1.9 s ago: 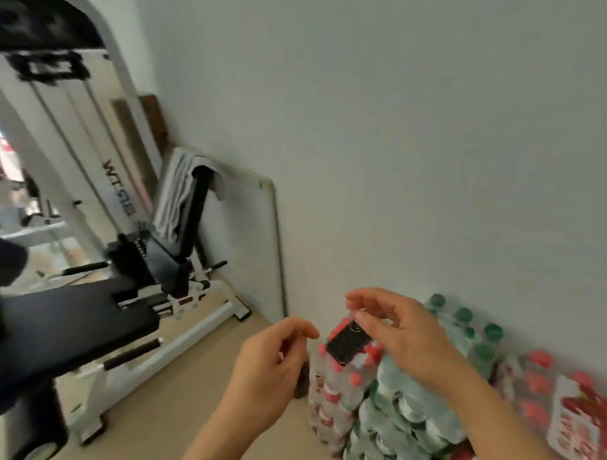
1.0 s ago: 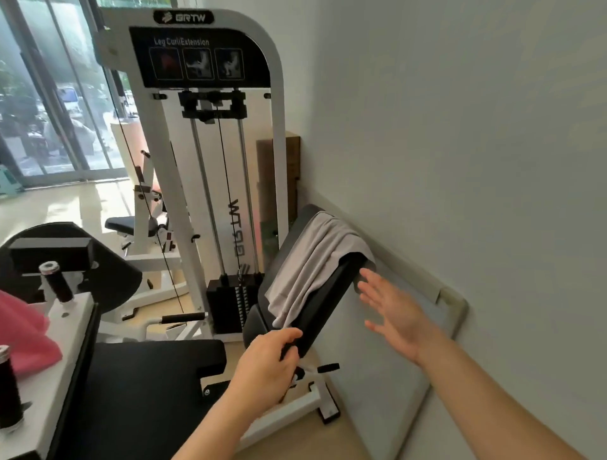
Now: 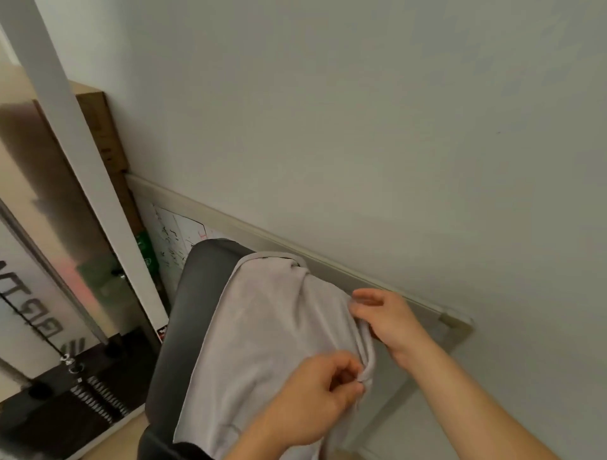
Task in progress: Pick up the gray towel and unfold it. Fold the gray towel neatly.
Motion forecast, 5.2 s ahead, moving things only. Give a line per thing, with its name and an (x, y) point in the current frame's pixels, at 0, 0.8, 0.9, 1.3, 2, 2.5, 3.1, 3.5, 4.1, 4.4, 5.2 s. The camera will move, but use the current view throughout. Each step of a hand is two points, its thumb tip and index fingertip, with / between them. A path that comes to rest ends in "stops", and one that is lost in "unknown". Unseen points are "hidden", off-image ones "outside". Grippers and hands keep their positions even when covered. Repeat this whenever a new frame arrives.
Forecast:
gray towel: (275, 346) (367, 400) (430, 429) outside hidden outside outside outside outside outside outside
left hand: (365, 386)/(362, 389) (443, 334)/(445, 351) (570, 391)/(569, 407) unknown
right hand: (349, 306)/(349, 293) (461, 379)/(452, 326) (523, 423)/(507, 364) unknown

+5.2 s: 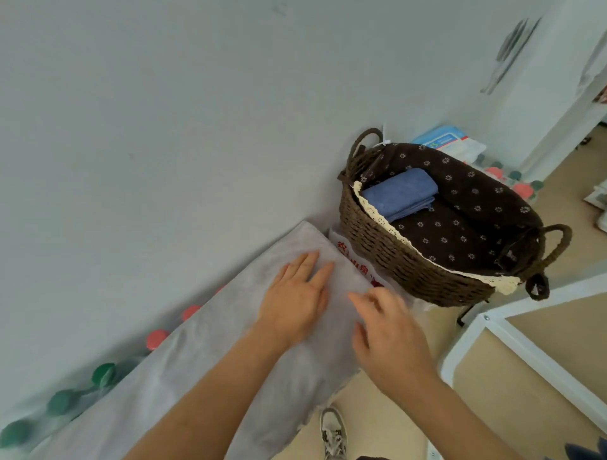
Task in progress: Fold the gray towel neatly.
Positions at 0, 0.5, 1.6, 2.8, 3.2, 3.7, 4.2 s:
gray towel: (251, 365) (246, 371) (157, 419) (129, 442) (128, 444) (215, 413) (283, 352)
left hand: (325, 287)/(328, 262) outside outside outside outside (105, 320)/(97, 325) (256, 272)/(263, 242)
right hand: (356, 333)/(350, 300) (146, 423)/(142, 390) (49, 440)/(57, 396) outside outside (313, 441)/(292, 435) (394, 342)/(391, 332)

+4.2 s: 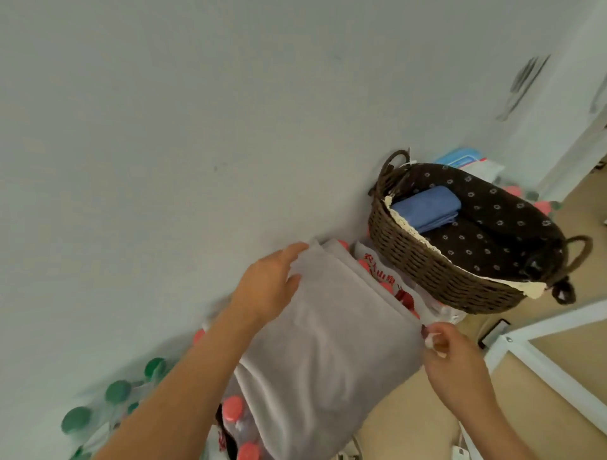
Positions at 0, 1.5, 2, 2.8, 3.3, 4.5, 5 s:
gray towel: (322, 351) (304, 370) (308, 353) (305, 355) (297, 359) outside outside
left hand: (298, 276)/(304, 249) (275, 293)/(273, 271) (296, 274)/(301, 269) (292, 265)/(291, 267) (269, 262)/(272, 261) outside outside
right hand: (427, 346)/(423, 336) (302, 273)/(300, 276) (300, 274)/(298, 274) (306, 286)/(298, 279) (331, 314)/(348, 315) (423, 444)/(408, 459) (436, 378)/(417, 386)

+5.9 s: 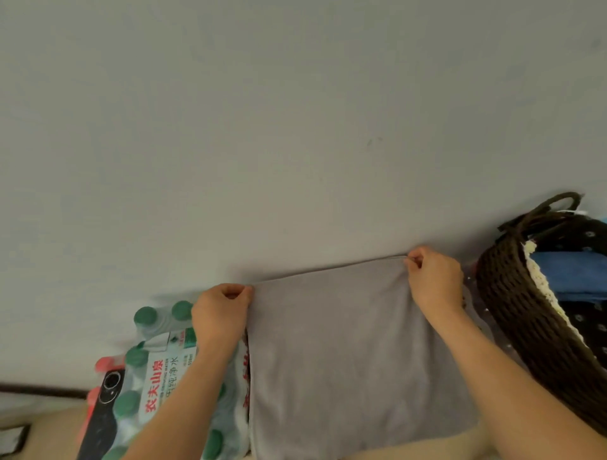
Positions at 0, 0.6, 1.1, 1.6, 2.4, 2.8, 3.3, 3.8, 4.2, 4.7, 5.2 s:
gray towel: (351, 356) (352, 360) (346, 378) (355, 375) (371, 396) (368, 390) (391, 434) (374, 375) (361, 356) (358, 354) (356, 354)
left hand: (247, 283)/(246, 287) (247, 337)/(245, 343) outside outside outside outside outside (267, 351)/(270, 356) (263, 334)/(260, 344) (265, 323)/(267, 322) (266, 322)/(276, 307)
right hand: (409, 260)/(411, 263) (434, 315)/(432, 309) (476, 436)/(490, 430) (472, 425)/(467, 421) outside/(492, 433) (506, 450)/(492, 432) outside (458, 315)/(457, 318) (437, 294)/(438, 288) (430, 289)/(431, 287) (428, 301)/(419, 289)

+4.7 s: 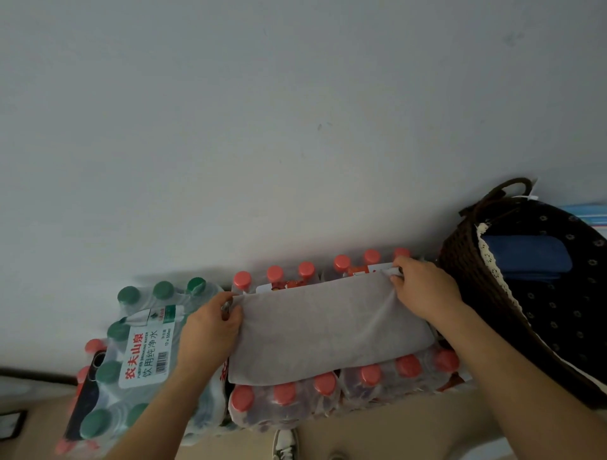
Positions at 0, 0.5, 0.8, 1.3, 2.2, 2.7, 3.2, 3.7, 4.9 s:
gray towel: (324, 328) (323, 329) (325, 330) (328, 239) (321, 336) (310, 331) (311, 339) (273, 336) (117, 388)
left hand: (237, 299)/(240, 299) (239, 299)/(250, 286) (245, 302)/(252, 299) (218, 267)/(225, 254) (265, 381)/(262, 380) (254, 379)/(253, 375) (240, 375)/(241, 373) (167, 340)/(169, 334) (14, 421)/outside
right hand: (394, 269)/(397, 268) (392, 281)/(386, 270) (395, 277)/(385, 275) (434, 234)/(422, 227) (340, 374)/(337, 344) (297, 384)/(304, 358) (280, 388)/(286, 367) (217, 351)/(209, 304) (60, 405)/(37, 391)

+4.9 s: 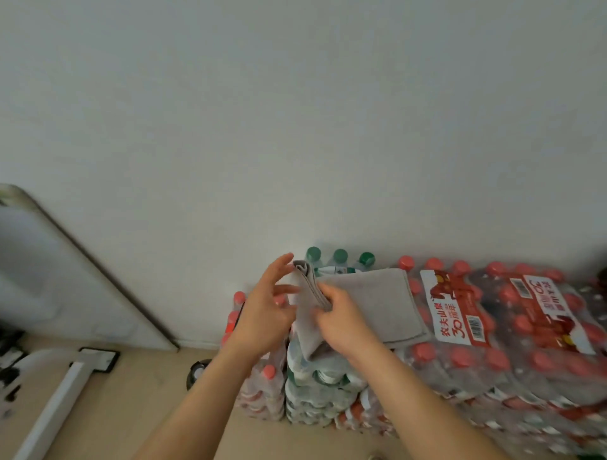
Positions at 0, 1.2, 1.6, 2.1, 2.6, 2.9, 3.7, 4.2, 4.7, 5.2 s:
gray towel: (365, 304) (352, 329) (352, 329) (353, 328) (355, 329) (354, 323) (344, 280) (337, 269) (348, 292) (347, 287)
left hand: (293, 307)/(291, 252) (340, 306)/(334, 300) (344, 286)/(340, 282) (340, 281)/(343, 270) (345, 274)/(341, 275) (340, 277)/(337, 274) (320, 252)/(320, 254) (343, 320)/(336, 298) (340, 319)/(336, 318) (338, 281)/(326, 287)
right hand: (312, 308)/(296, 294) (378, 293)/(379, 302) (376, 296)/(380, 303) (379, 289)/(380, 299) (374, 299)/(375, 288) (369, 292)/(369, 284) (353, 286)/(344, 258) (355, 304)/(344, 284) (373, 330)/(356, 306) (359, 276)/(357, 268)

